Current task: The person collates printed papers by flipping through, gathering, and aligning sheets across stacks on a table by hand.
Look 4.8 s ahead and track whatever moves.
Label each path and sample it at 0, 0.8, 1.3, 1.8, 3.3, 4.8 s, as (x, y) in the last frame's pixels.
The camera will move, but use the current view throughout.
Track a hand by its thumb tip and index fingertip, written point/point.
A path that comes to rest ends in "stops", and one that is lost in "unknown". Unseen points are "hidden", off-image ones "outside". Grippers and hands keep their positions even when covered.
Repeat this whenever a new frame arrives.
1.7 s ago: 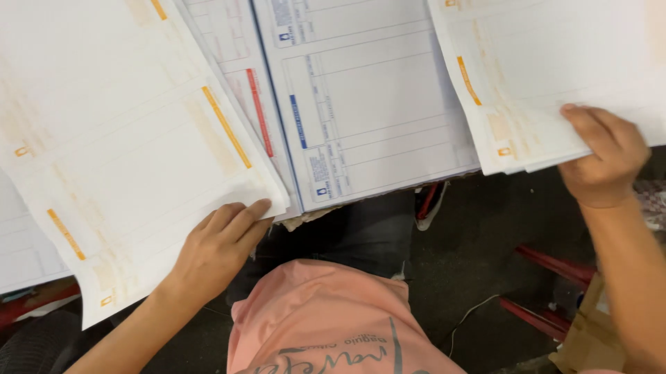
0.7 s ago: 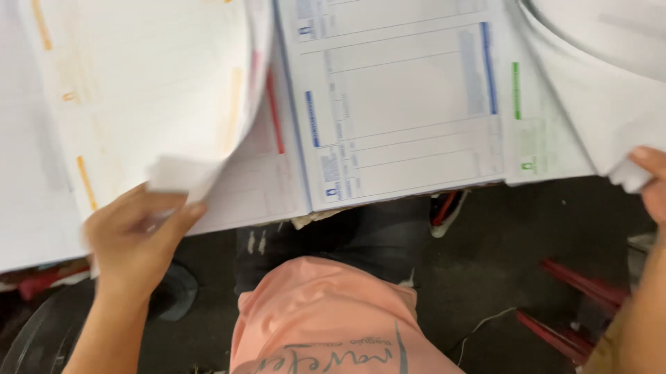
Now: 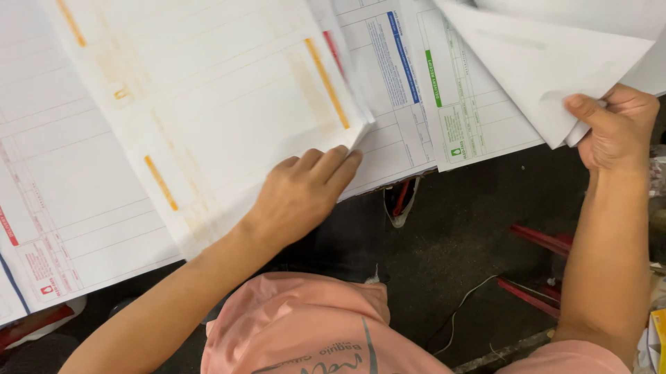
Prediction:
bundle of collated printed forms: (557, 52) (554, 60) (584, 53) hidden hidden outside
set of forms with orange-printed top sheet: (208, 88) (242, 90) (281, 79) (303, 99) (452, 81) hidden
left hand: (333, 181)/(353, 152) (362, 181)/(350, 180) (378, 180)/(385, 165) (368, 235)/(421, 222) (444, 182)/(455, 164) (477, 132)/(479, 77)
right hand: (570, 100)/(574, 91) (576, 95)/(579, 86) (604, 90)/(623, 66) unknown

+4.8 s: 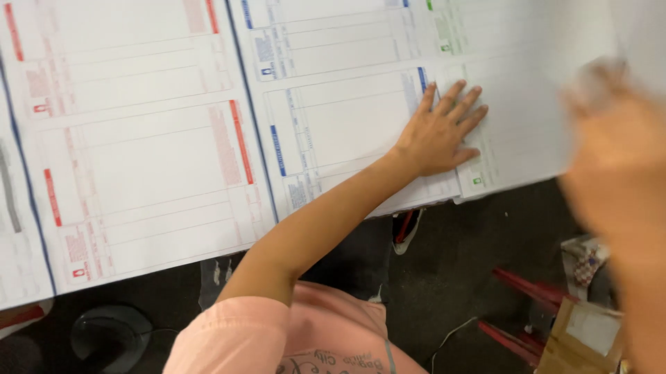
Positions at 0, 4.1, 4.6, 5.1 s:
bundle of collated printed forms: (614, 62) hidden (459, 82) (448, 87)
left hand: (476, 156)/(481, 111) outside outside outside

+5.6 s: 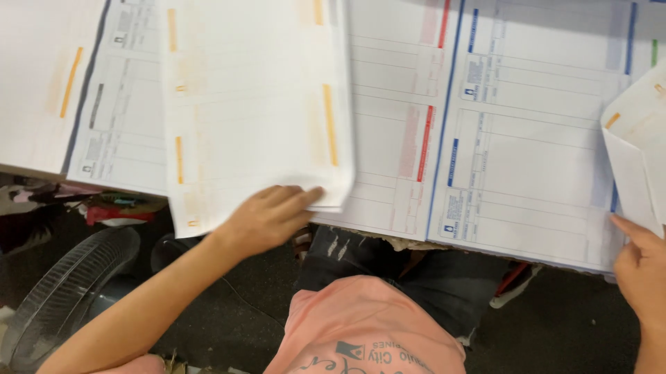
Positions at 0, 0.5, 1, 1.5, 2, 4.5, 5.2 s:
bundle of collated printed forms: (638, 145) outside outside outside outside outside outside
set of forms with orange-printed top sheet: (255, 99) (361, 92) (364, 94) (363, 93) (432, 109) (597, 132) (612, 138)
left hand: (305, 215)/(303, 209) (396, 236)/(371, 221) (371, 220)/(369, 201) (364, 218)/(366, 200) (415, 207)/(435, 195) (628, 259)/(640, 260) (650, 284)/outside
right hand: (632, 241)/(617, 223) (632, 236)/(616, 220) (632, 237)/(615, 222) (633, 234)/(617, 217) outside/(661, 217) outside (651, 251)/(652, 239)

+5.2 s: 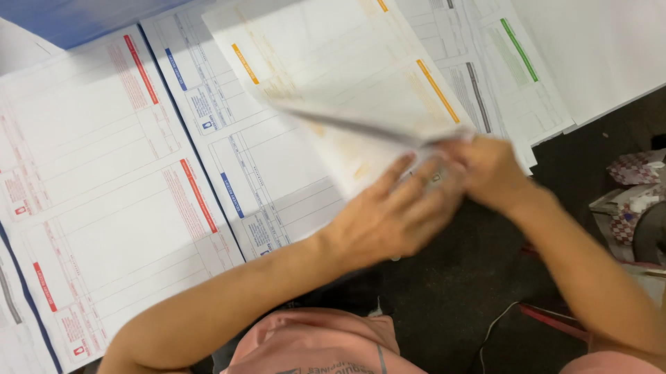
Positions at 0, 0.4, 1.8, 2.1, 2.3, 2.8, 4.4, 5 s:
bundle of collated printed forms: (609, 52) (609, 52) (316, 101) (228, 173) (213, 185) (1, 175) (112, 105) (9, 125)
set of forms with orange-printed top sheet: (349, 88) (420, 105) hidden hidden hidden hidden hidden hidden
left hand: (423, 209)/(437, 191) (444, 197)/(443, 175) (88, 119)/(77, 81) (110, 174)/(110, 181) (146, 182)/(126, 152) outside outside outside
right hand: (445, 159)/(441, 148) (504, 131)/(505, 145) (490, 13)/outside (366, 97)/(368, 80) (333, 133)/(320, 98) (448, 63)/(456, 59) unknown

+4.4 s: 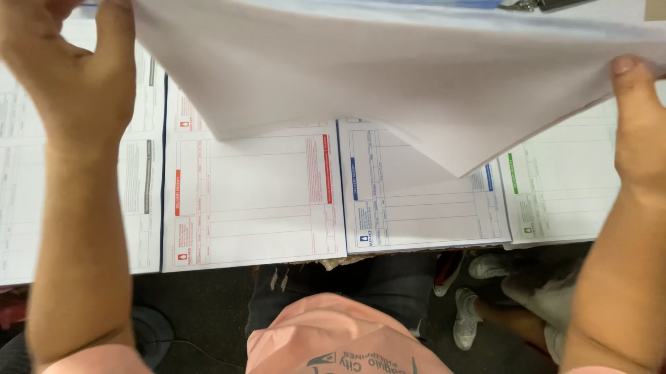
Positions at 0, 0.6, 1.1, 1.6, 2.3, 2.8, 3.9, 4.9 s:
bundle of collated printed forms: (375, 73) (377, 63) (383, 83) (369, 79) (377, 74) (598, 112) outside hidden
left hand: (134, 33)/outside (162, 31)/(146, 17) (179, 35)/(160, 8) (153, 60)/(141, 35) (224, 83)/(219, 90) unknown

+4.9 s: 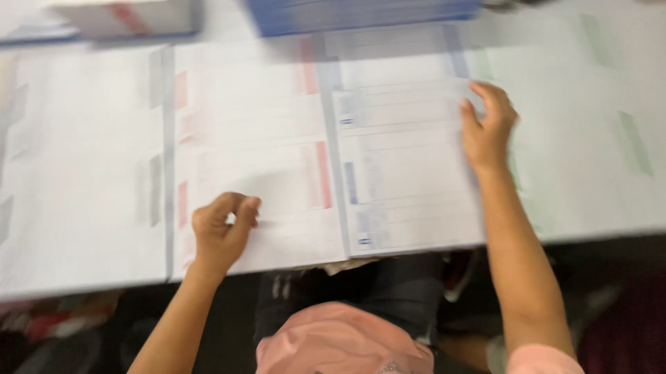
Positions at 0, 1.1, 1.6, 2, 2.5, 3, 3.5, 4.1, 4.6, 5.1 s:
set of forms with orange-printed top sheet: hidden outside (27, 179) (33, 181) (45, 175) (175, 174) (230, 176) (252, 152) (247, 154) (254, 141)
left hand: (251, 198)/(249, 211) outside (94, 266)/(99, 253) (108, 289)/(112, 273) (50, 288)/(45, 289) (250, 251)/(249, 244) (295, 280)/(312, 251) (255, 266)/(255, 258) (256, 267)/(263, 247) (246, 286)/(239, 270)
right hand: (467, 106)/(475, 91) (459, 135)/(461, 124) (454, 131)/(458, 124) (454, 130)/(459, 123) (455, 129)/(459, 121) (454, 126)/(459, 115) (334, 188)/(345, 152) (332, 185)/(326, 175) (297, 269)/(289, 252) (284, 229)/(286, 228)

